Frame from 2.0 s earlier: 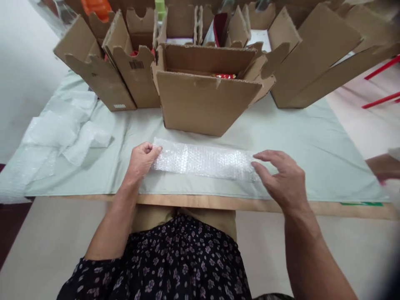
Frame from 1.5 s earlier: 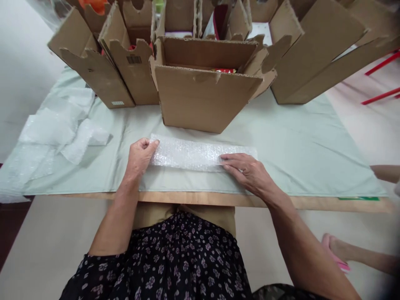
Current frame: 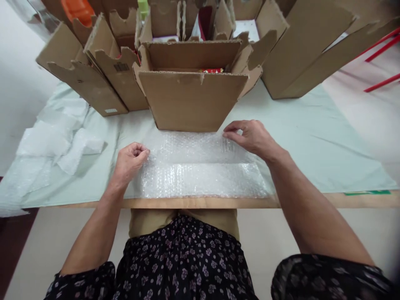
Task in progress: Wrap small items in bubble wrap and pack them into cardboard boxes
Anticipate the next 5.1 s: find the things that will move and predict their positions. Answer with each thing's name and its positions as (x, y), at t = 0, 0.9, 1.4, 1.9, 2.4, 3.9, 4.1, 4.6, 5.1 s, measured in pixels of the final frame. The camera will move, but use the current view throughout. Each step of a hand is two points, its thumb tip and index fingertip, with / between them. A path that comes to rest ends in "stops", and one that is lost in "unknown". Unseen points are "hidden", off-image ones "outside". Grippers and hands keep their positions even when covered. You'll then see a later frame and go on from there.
long bubble wrap sheet: (201, 165) (201, 165) (199, 164) (199, 164) (199, 164) (205, 175) (203, 176) (201, 165) (195, 170)
left hand: (148, 151)/(145, 154) (174, 166)/(170, 147) (168, 130)/(156, 106) (163, 137)/(149, 110) (149, 172)/(146, 154) (153, 164)/(151, 153) (153, 165)/(146, 159) (145, 153)/(139, 139) (184, 185)/(191, 176)
right hand: (226, 133)/(223, 134) (229, 159)/(231, 144) (213, 119)/(213, 115) (219, 125)/(218, 112) (266, 169)/(263, 158) (262, 176)/(263, 179) (248, 176)/(254, 173) (250, 173)/(257, 159) (241, 184)/(240, 170)

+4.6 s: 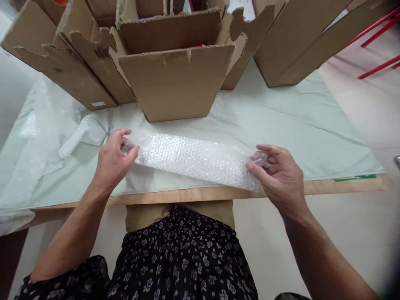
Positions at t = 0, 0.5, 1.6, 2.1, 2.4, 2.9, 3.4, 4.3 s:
long bubble wrap sheet: (195, 158) (190, 164) (188, 187) (175, 156) (171, 154) (176, 158) (176, 160) (177, 156)
left hand: (137, 148)/(129, 134) (178, 179)/(185, 170) (172, 182)/(177, 186) (180, 186)/(180, 182) (174, 178)/(175, 175) (175, 179)/(174, 179) (169, 175)/(171, 165) (163, 167)/(154, 150)
right hand: (245, 164)/(252, 149) (235, 175)/(235, 161) (202, 256)/(192, 251) (193, 163)/(187, 145) (180, 162)/(182, 139) (202, 180)/(191, 178) (194, 172)/(189, 160) (184, 160)/(180, 154)

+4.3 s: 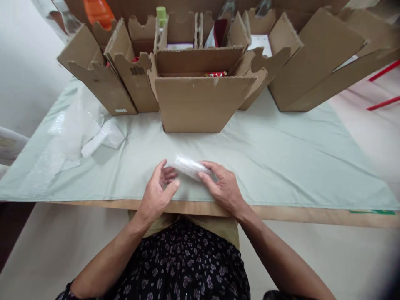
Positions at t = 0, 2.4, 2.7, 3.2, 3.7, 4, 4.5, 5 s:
long bubble wrap sheet: (191, 167) hidden (225, 108) hidden hidden hidden hidden hidden
cardboard box with red snack packets: (201, 94) (199, 100) (193, 102) (186, 95) (275, 157) (305, 162) (350, 127) (314, 98)
left hand: (176, 177)/(168, 159) (174, 111)/(165, 94) (159, 118)/(155, 105) (152, 115)/(147, 95) (225, 136)/(229, 113) (245, 146)/(240, 123) (231, 154)/(234, 133) (230, 156)/(238, 138)
right hand: (197, 173)/(193, 166) (233, 111)/(236, 98) (233, 116)/(232, 114) (243, 120)/(244, 107) (267, 202)/(299, 192) (283, 190)/(300, 180) (314, 151)/(374, 147) (282, 119)/(354, 104)

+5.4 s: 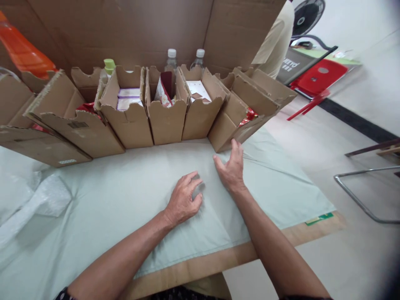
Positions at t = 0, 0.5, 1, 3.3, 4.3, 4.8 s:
cardboard box with white carton: (200, 105) (200, 105) (227, 148) (147, 141) stops
square bubble wrap sheet: (41, 203) (41, 203) (41, 203) (168, 189) (159, 206) (169, 217)
left hand: (197, 194)/(203, 183) (198, 195)/(204, 185) (173, 170)/(162, 156) (138, 189)/(142, 187) (151, 203)/(154, 198) (138, 258)/(140, 256)
right hand: (214, 156)/(229, 139) (211, 123)/(212, 104) (254, 184)/(247, 176) (161, 195)/(162, 189) (165, 234)/(160, 225) (189, 211)/(190, 207)

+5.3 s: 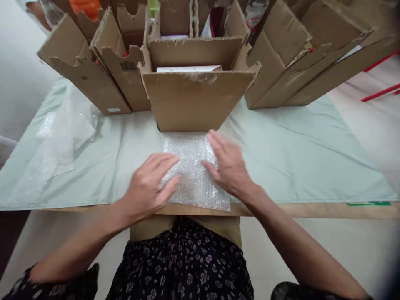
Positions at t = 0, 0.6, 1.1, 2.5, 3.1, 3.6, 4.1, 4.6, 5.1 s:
square bubble wrap sheet: (194, 169) (193, 170) (197, 168) (205, 172) (196, 177) (190, 168) (190, 164) (193, 164) (192, 174)
left hand: (178, 173)/(182, 158) (198, 167)/(198, 145) (183, 213)/(191, 177) (173, 166)/(170, 167) (185, 165)/(191, 154) (182, 193)/(189, 185) (184, 187)/(186, 173) (184, 171)/(185, 161) (191, 180)/(192, 172)
right hand: (204, 160)/(204, 135) (199, 164)/(195, 148) (236, 204)/(223, 193) (226, 167)/(231, 169) (209, 203)/(202, 185) (219, 198)/(214, 182) (201, 185)/(191, 181) (200, 183)/(194, 172) (201, 187)/(195, 175)

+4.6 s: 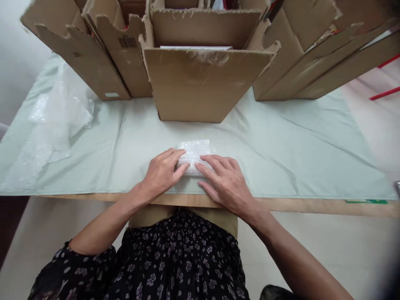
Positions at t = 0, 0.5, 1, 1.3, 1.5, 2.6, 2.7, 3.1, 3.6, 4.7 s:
cardboard box with white carton: (203, 73) (203, 73) (203, 73) (203, 73) (203, 73) (203, 73) (203, 73) (203, 73) (203, 73) (226, 100)
square bubble wrap sheet: (194, 157) (193, 166) (209, 177) hidden hidden (253, 35) (241, 43) (236, 55) hidden (271, 89)
left hand: (184, 164)/(185, 153) (192, 173)/(194, 164) (201, 176)/(204, 164) (196, 41)/(207, 33) (227, 40)/(242, 51) (218, 51)/(228, 65) unknown
right hand: (201, 175)/(195, 164) (202, 179)/(196, 167) (215, 176)/(205, 164) unknown

